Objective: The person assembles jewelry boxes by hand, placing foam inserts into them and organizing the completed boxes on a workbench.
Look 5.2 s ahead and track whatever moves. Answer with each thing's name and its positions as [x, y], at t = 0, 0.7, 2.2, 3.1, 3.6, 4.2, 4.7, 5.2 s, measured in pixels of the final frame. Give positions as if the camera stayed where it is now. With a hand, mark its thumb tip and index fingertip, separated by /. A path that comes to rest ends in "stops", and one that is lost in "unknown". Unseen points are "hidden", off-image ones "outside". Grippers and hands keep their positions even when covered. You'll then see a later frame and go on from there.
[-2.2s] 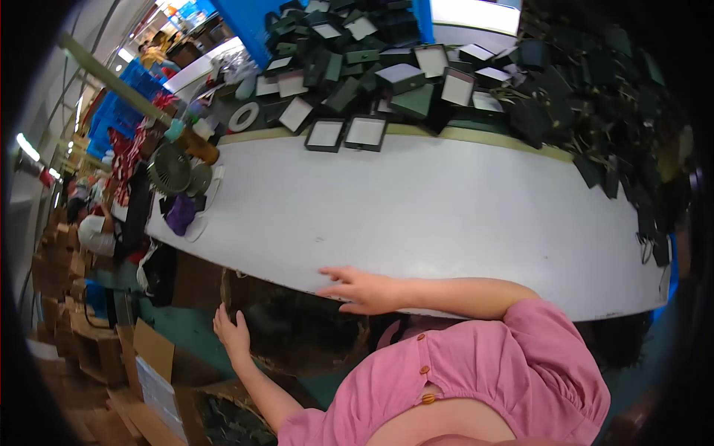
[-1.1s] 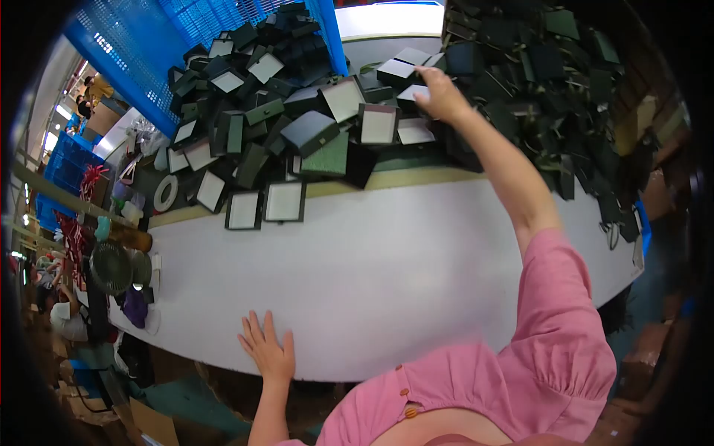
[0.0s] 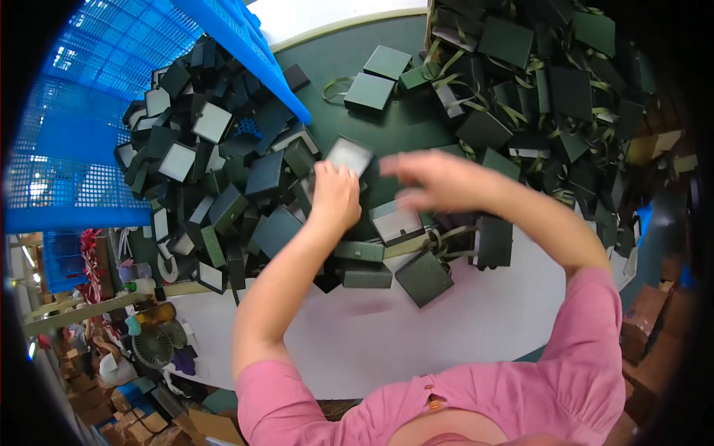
small black foam square: [296, 78] [296, 78] hidden [415, 285] [403, 314] [403, 314] [403, 314] hidden
green box sleeve with ribbon handles: [369, 93] [408, 166] [421, 331] [421, 331] [421, 331] [421, 331] [421, 331] hidden
bunch of dark box sleeves: hidden hidden [498, 304] [498, 304] [499, 315] [446, 223] [417, 180] hidden
white-lined green box tray: [349, 158] [420, 282] [420, 282] [420, 282] [420, 282] hidden hidden hidden
left hand: [350, 200]/[343, 183] [327, 95]/[328, 89] [359, 267]/[368, 259] [425, 307]/[410, 287] [496, 349]/[488, 329] [442, 296]/[414, 281] [406, 377]/[396, 367] outside
right hand: [406, 211]/[384, 172] [405, 156]/[393, 137] [413, 147]/[406, 132] [480, 266]/[477, 246] [511, 321]/[495, 301] [461, 206]/[454, 184] [423, 177]/[420, 145] [321, 281]/[314, 266]

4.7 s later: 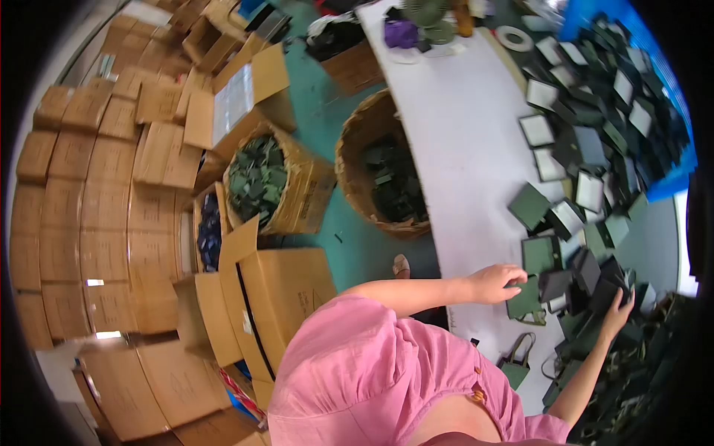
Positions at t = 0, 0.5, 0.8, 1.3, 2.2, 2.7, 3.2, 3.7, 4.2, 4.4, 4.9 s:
stack of black foam sheets: hidden hidden hidden hidden hidden hidden [268, 281] hidden hidden hidden [283, 264]
large cardboard box with shipping label: [268, 307] [268, 307] [268, 307] [268, 307] [264, 321] [283, 319] [249, 323] [296, 317] stops
left hand: [514, 295]/[520, 283] [337, 254]/[339, 243] [271, 258]/[270, 252] [263, 264]/[264, 265] [265, 321]/[272, 320] [270, 311]/[276, 308] [279, 311]/[287, 313] [281, 303]/[283, 305] [275, 297]/[280, 292] [278, 296]/[283, 290] [273, 290]/[281, 283]
right hand: [622, 290]/[634, 287] [579, 214]/[584, 207] [369, 165]/[361, 161] [298, 183]/[296, 184] [234, 289]/[236, 289] [249, 282]/[251, 281] [219, 289]/[215, 287] [255, 264]/[257, 259] [271, 254]/[278, 252] stops

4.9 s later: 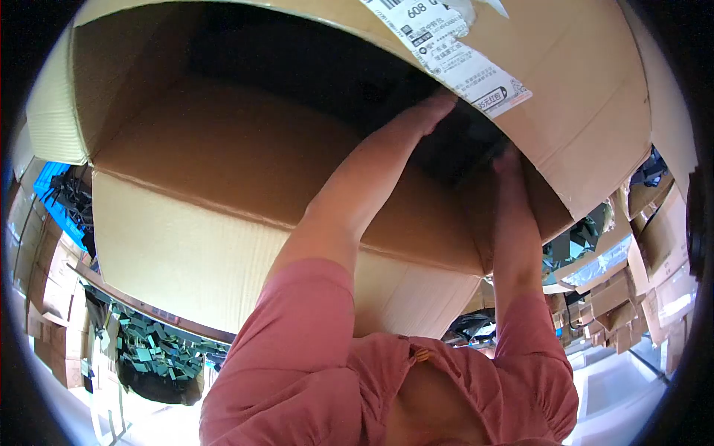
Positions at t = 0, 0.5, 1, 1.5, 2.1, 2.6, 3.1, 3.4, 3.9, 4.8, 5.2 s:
stack of black foam sheets: [469, 139] [501, 179] [562, 152] [517, 191] [607, 222] [574, 248] [556, 255] outside outside [340, 445] [251, 417]
left hand: [460, 85]/[457, 84] [512, 119]/[489, 107] [562, 164]/[521, 139] [517, 148]/[497, 116] [585, 305]/[571, 230] [475, 347]/[486, 291] [378, 285]/[393, 251] outside outside outside [255, 433]/[260, 425]
right hand: [515, 123]/[495, 115] [547, 152]/[521, 142] [575, 193]/[551, 175] [578, 187]/[550, 168] [609, 272]/[584, 243] [601, 296]/[561, 249] [582, 410]/[562, 360] outside/[546, 414] outside outside/[332, 441] [237, 418]/[245, 414]

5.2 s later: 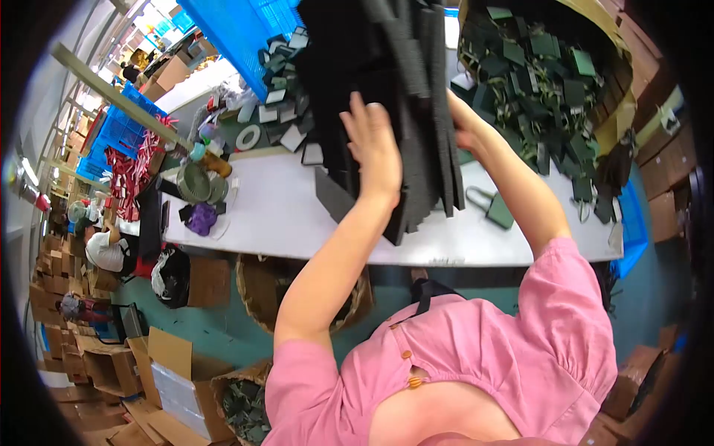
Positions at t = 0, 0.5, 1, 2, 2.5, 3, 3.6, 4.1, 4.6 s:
stack of black foam sheets: [385, 111] [432, 71] [439, 89] stops
large blue plastic crate: [262, 39] [262, 39] [262, 39] [262, 39] [282, 27] [308, 14] [300, 16] [299, 60] [299, 60]
bunch of green box trays: hidden hidden hidden hidden hidden hidden hidden [324, 78] [310, 89]
left hand: [372, 109]/[351, 95] [467, 72]/[449, 62] [474, 98]/[472, 88] [396, 108]/[390, 114] unknown
right hand: [424, 77]/[400, 97] [458, 71]/[446, 81] [486, 97]/[489, 99] [482, 84]/[491, 88] unknown

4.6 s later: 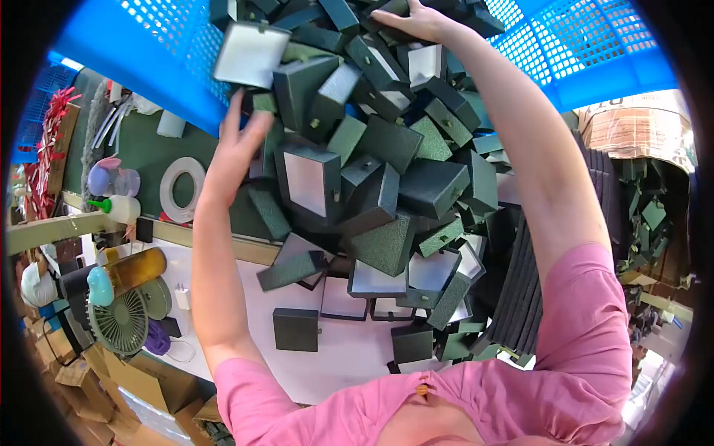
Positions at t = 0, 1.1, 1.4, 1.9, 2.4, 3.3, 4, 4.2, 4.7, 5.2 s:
stack of black foam sheets: [535, 268] [535, 268] [535, 268] [535, 268] [535, 268] [535, 268] [535, 268] [535, 268] [562, 253] [568, 263]
bunch of green box trays: [335, 95] [323, 295] [341, 276] [341, 276] [341, 276] hidden hidden hidden hidden hidden
left hand: [261, 110]/[243, 93] [310, 377]/[303, 336] [250, 309]/[262, 241] [335, 90]/[303, 16] [329, 153]/[336, 123] [440, 380]/[439, 357] [523, 326]/[509, 310] [610, 305]/[618, 283] [582, 261]/[596, 235] [519, 352]/[537, 341]
right hand: [377, 13]/outside [431, 342]/[392, 322] [465, 55]/[476, 43] [427, 80]/[456, 42] [447, 136]/[464, 79] [541, 391]/[559, 385] [582, 333]/[601, 311] [574, 344]/[597, 317] [523, 350]/[544, 333] [536, 338]/[558, 321]

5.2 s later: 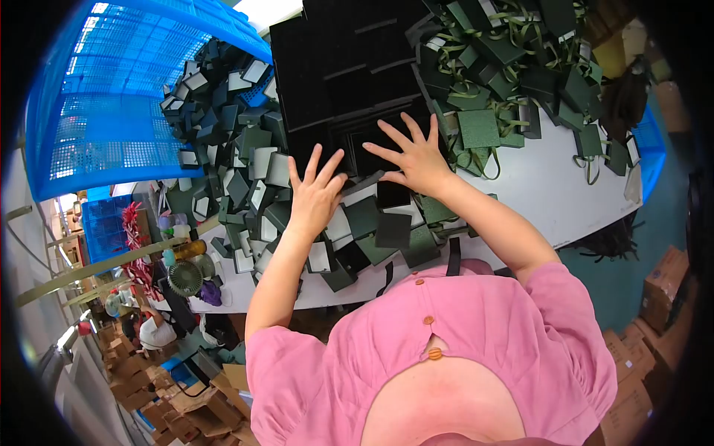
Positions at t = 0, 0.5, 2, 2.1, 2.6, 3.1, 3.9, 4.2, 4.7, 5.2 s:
left hand: [339, 197]/[344, 178] [345, 213]/[337, 197] [303, 139]/[292, 140] [305, 142]/[313, 146] [341, 179]/[313, 162] [299, 163]/[267, 159] [365, 166]/[361, 145] [468, 150]/[478, 124] [504, 7]/outside [514, 33]/[500, 15]
right hand: [384, 179]/[365, 146] [382, 171]/[365, 135] [614, 241]/[624, 238] [612, 228]/[631, 223] [318, 132]/[301, 107] [432, 150]/[425, 113] [556, 122]/[571, 106] [586, 140]/[592, 138] [587, 43]/[592, 39] [546, 49]/[537, 53]

